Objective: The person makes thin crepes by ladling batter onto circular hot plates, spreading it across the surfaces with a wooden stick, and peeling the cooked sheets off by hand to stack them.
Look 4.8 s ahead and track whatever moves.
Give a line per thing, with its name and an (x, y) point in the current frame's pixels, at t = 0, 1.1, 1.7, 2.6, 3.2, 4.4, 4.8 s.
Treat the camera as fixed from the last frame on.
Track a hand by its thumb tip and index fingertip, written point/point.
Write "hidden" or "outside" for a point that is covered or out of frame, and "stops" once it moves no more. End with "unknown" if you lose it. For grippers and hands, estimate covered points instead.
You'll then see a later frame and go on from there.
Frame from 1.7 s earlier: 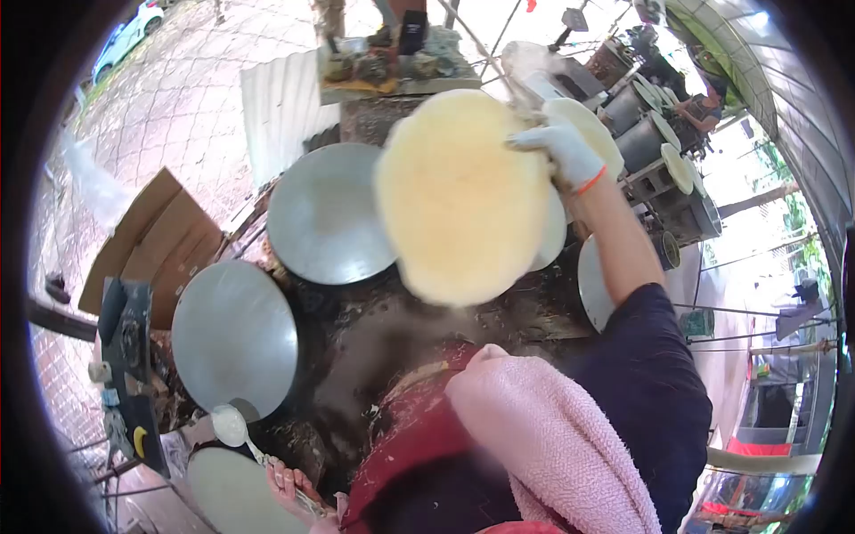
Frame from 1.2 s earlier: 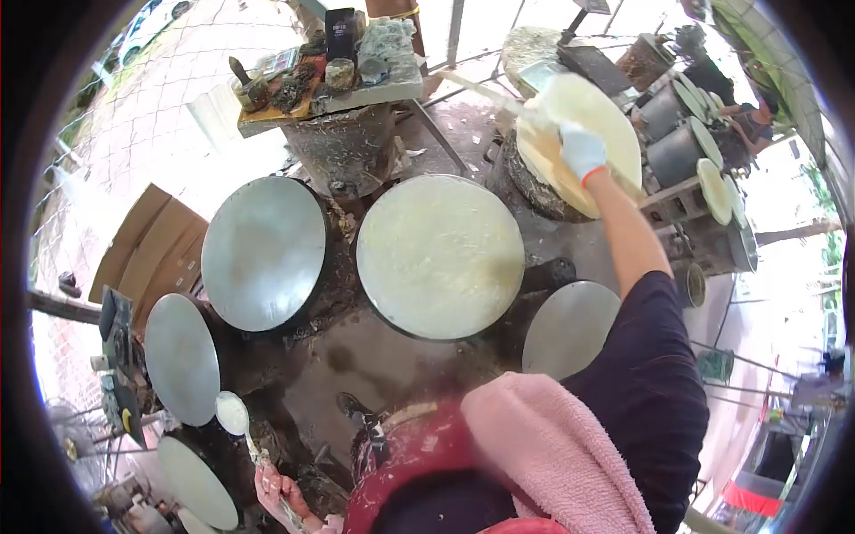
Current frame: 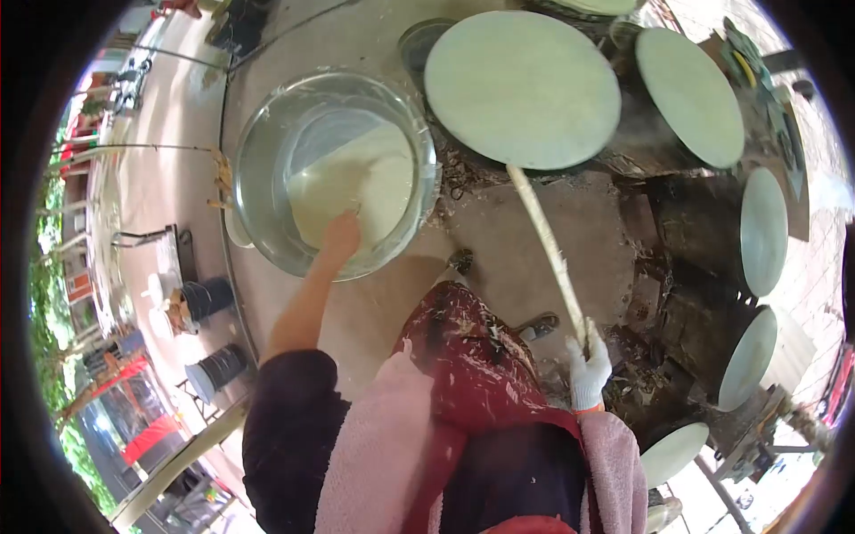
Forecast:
metal ladle: (355, 207) (336, 302) (170, 211) (821, 280) (800, 231) (796, 197) (783, 198)
wooden spreading stick: (550, 254) (434, 328) (582, 265) (765, 322) (776, 277) (792, 249) (791, 247)
left hand: (357, 216)/(352, 221) (326, 311)/(339, 320) (187, 225)/(207, 228) (816, 280)/(814, 290) (795, 244)/(793, 235) (793, 216)/(788, 221) (780, 217)/(776, 224)
right hand: (573, 340)/(593, 321) (490, 396)/(493, 371) (574, 351)/(588, 331) (740, 357)/(740, 352) (768, 290)/(762, 289) (788, 286)/(781, 279) (790, 293)/(783, 286)

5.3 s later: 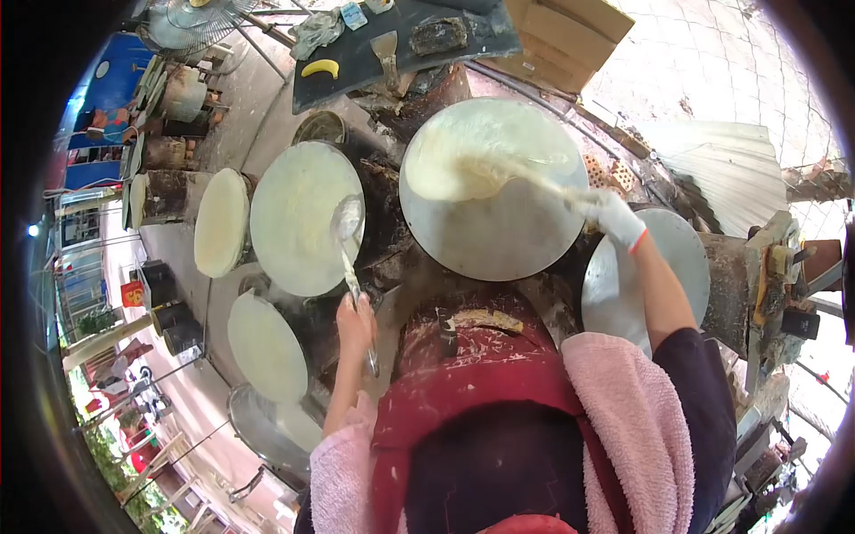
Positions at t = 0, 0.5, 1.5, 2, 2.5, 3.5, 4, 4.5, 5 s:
metal ladle: (350, 271) (384, 204) (291, 282) (312, 306) (351, 331) (396, 311) (504, 201) (448, 248) (621, 317)
wooden spreading stick: (541, 182) (503, 161) (451, 237) (506, 240) (547, 236) (555, 271) (551, 275) (468, 277) (618, 336)
left hand: (364, 293)/(366, 305) (384, 235)/(373, 237) (300, 311)/(305, 317) (325, 331)/(331, 337) (366, 356)/(371, 361) (407, 337)/(409, 344) (506, 217)/(500, 222) (458, 262)/(455, 267) (611, 322)/(591, 334)
right hand: (572, 202)/(565, 190) (566, 199)/(560, 187) (440, 289)/(448, 291) (501, 302)/(512, 307) (553, 294)/(556, 300) (552, 327)/(551, 311) (538, 331)/(544, 316) (459, 315)/(463, 299) (576, 387)/(588, 374)

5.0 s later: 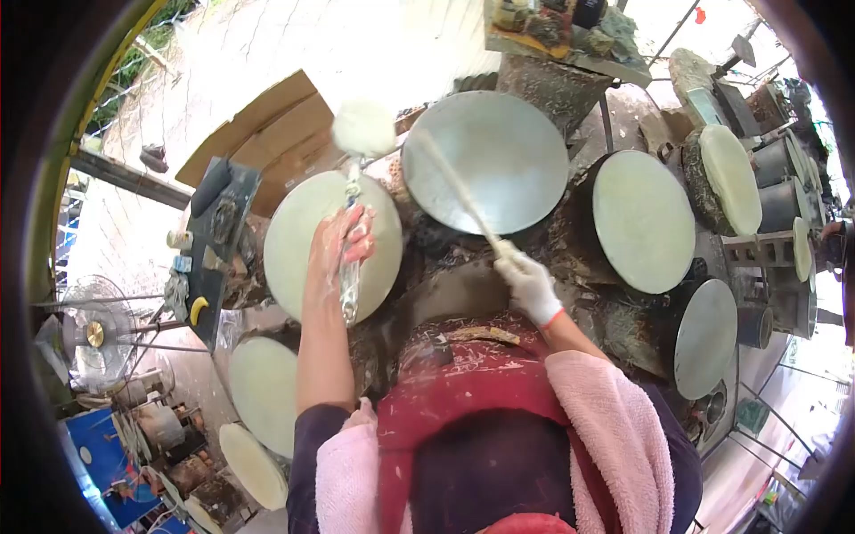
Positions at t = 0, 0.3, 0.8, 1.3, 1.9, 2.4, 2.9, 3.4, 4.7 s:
metal ladle: (353, 190) (510, 127) (413, 114) (376, 190) (392, 220) (396, 241) (402, 188) (471, 245) (415, 303)
wooden spreading stick: (468, 200) (559, 133) (536, 143) (534, 139) (497, 142) (516, 137) (494, 128) (540, 185) (532, 223)
left hand: (355, 200)/(358, 220) (518, 130)/(519, 140) (440, 141)/(441, 147) (392, 214)/(393, 225) (412, 238)/(417, 247) (416, 257)/(421, 268) (414, 215)/(405, 221) (470, 277)/(461, 275) (440, 322)/(444, 329)
right hand: (502, 263)/(501, 246) (579, 193)/(588, 176) (559, 182)/(562, 173) (555, 173)/(554, 170) (554, 158)/(544, 156) (555, 142)/(545, 140) (548, 141)/(536, 138) (575, 224)/(560, 222) (554, 253)/(565, 254)

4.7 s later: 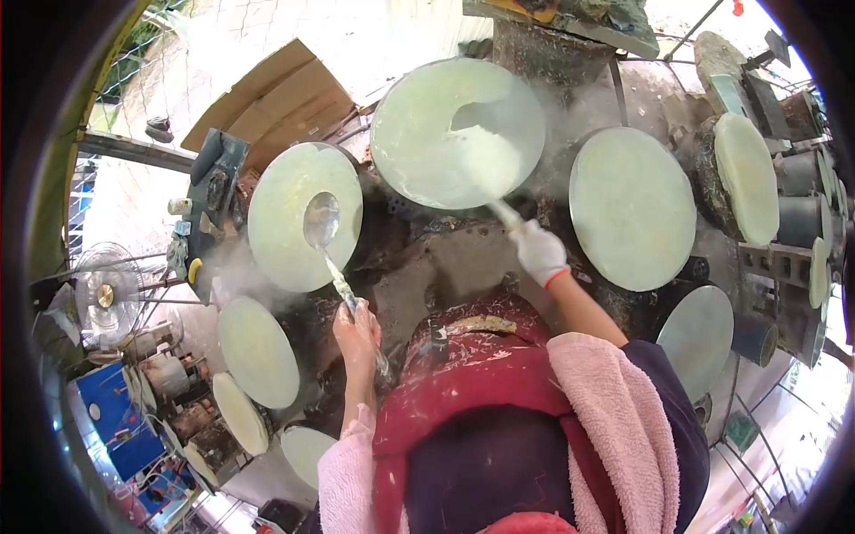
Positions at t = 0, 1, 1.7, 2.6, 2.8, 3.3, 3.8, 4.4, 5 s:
metal ladle: (339, 280) (357, 277) (398, 174) (427, 175) (392, 178) (332, 314) (332, 503) outside (405, 506)
wooden spreading stick: (494, 200) (493, 100) (546, 160) (456, 215) (513, 180) (460, 205) (333, 379) (350, 480) (421, 497)
left hand: (362, 299)/(367, 306) (378, 295)/(384, 303) (414, 195)/(415, 208) (442, 181)/(438, 182) (383, 197)/(386, 199) (339, 331)/(349, 340) (344, 508)/(352, 507) outside (417, 514)/(418, 512)
right hand: (515, 234)/(530, 235) (522, 145)/(528, 119) (564, 183)/(557, 175) (472, 243)/(470, 234) (521, 211)/(518, 196) (524, 231)/(521, 213) (390, 396)/(384, 374) (387, 473)/(376, 462) (459, 512)/(451, 500)

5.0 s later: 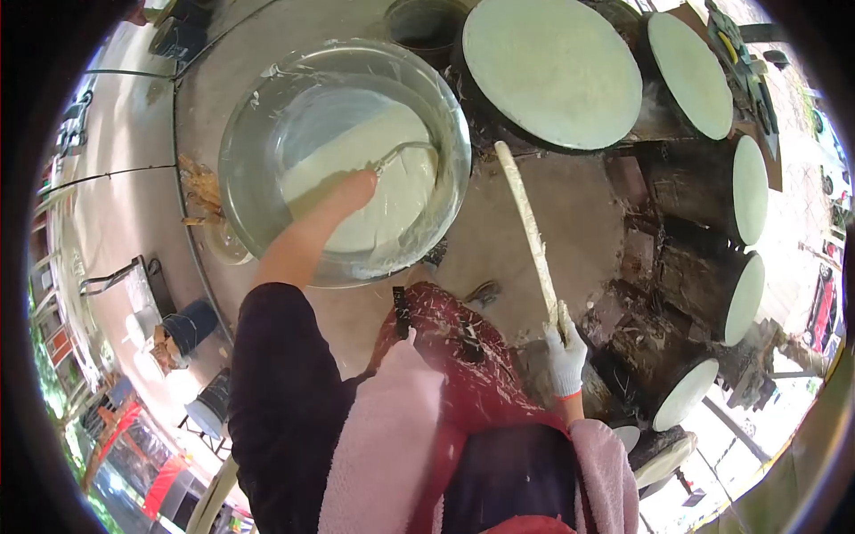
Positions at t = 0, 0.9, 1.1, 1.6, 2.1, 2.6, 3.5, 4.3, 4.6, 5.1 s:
metal ladle: (387, 160) (335, 400) (282, 348) (609, 362) (598, 510) (582, 499) (655, 463) (641, 460) (642, 459) (645, 440)
wooden spreading stick: (532, 238) (457, 376) (525, 367) (596, 380) (526, 490) (555, 499) (572, 496) (576, 492) (582, 489) (588, 483)
left hand: (368, 184)/(366, 185) (313, 403)/(336, 415) (262, 350)/(295, 363) (587, 368)/(560, 384) (599, 509)/(590, 508) (578, 502)/(575, 496) (648, 463)/(645, 462) (632, 464)/(628, 462) (631, 463)/(628, 462) (634, 443)/(634, 439)
right hand: (549, 325)/(562, 305) (480, 440)/(493, 418) (502, 431)/(518, 413) (542, 423)/(556, 415) (492, 489)/(492, 486) (536, 497)/(530, 498) (560, 495)/(557, 490) (562, 500)/(563, 493) (561, 499)/(562, 494) (568, 498)/(569, 489)

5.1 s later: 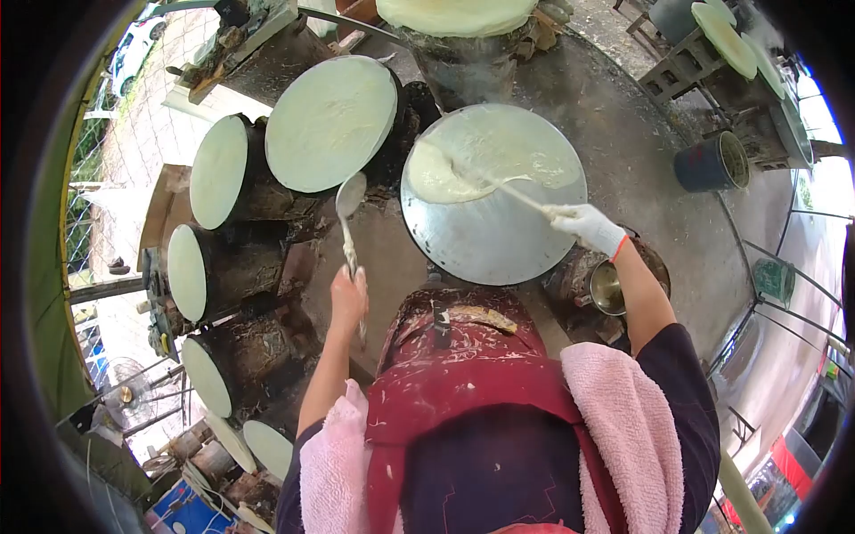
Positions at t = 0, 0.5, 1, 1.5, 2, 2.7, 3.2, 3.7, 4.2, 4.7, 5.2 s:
metal ladle: (349, 246) (386, 238) (362, 267) (283, 302) (326, 327) (364, 340) (376, 328) (396, 320) (478, 214) (459, 264) (380, 304)
wooden spreading stick: (514, 194) (499, 214) (472, 275) (472, 276) (495, 290) (558, 194) (577, 271) (556, 274) (563, 286) (476, 285) (527, 281)
left hand: (360, 269)/(358, 276) (383, 270)/(373, 266) (365, 310)/(365, 307) (292, 324)/(297, 327) (338, 346)/(344, 351) (377, 361)/(382, 365) (392, 352)/(394, 357) (407, 344)/(408, 348) (488, 218)/(484, 227) (476, 273)/(471, 276) (362, 319)/(379, 331)
right hand: (558, 222)/(549, 215) (550, 245)/(542, 234) (457, 302)/(458, 308) (456, 295)/(452, 302) (496, 312)/(502, 315) (576, 258)/(594, 244) (568, 304)/(574, 289) (568, 320)/(561, 308) (542, 337)/(549, 322) (473, 319)/(474, 306) (529, 322)/(541, 302)

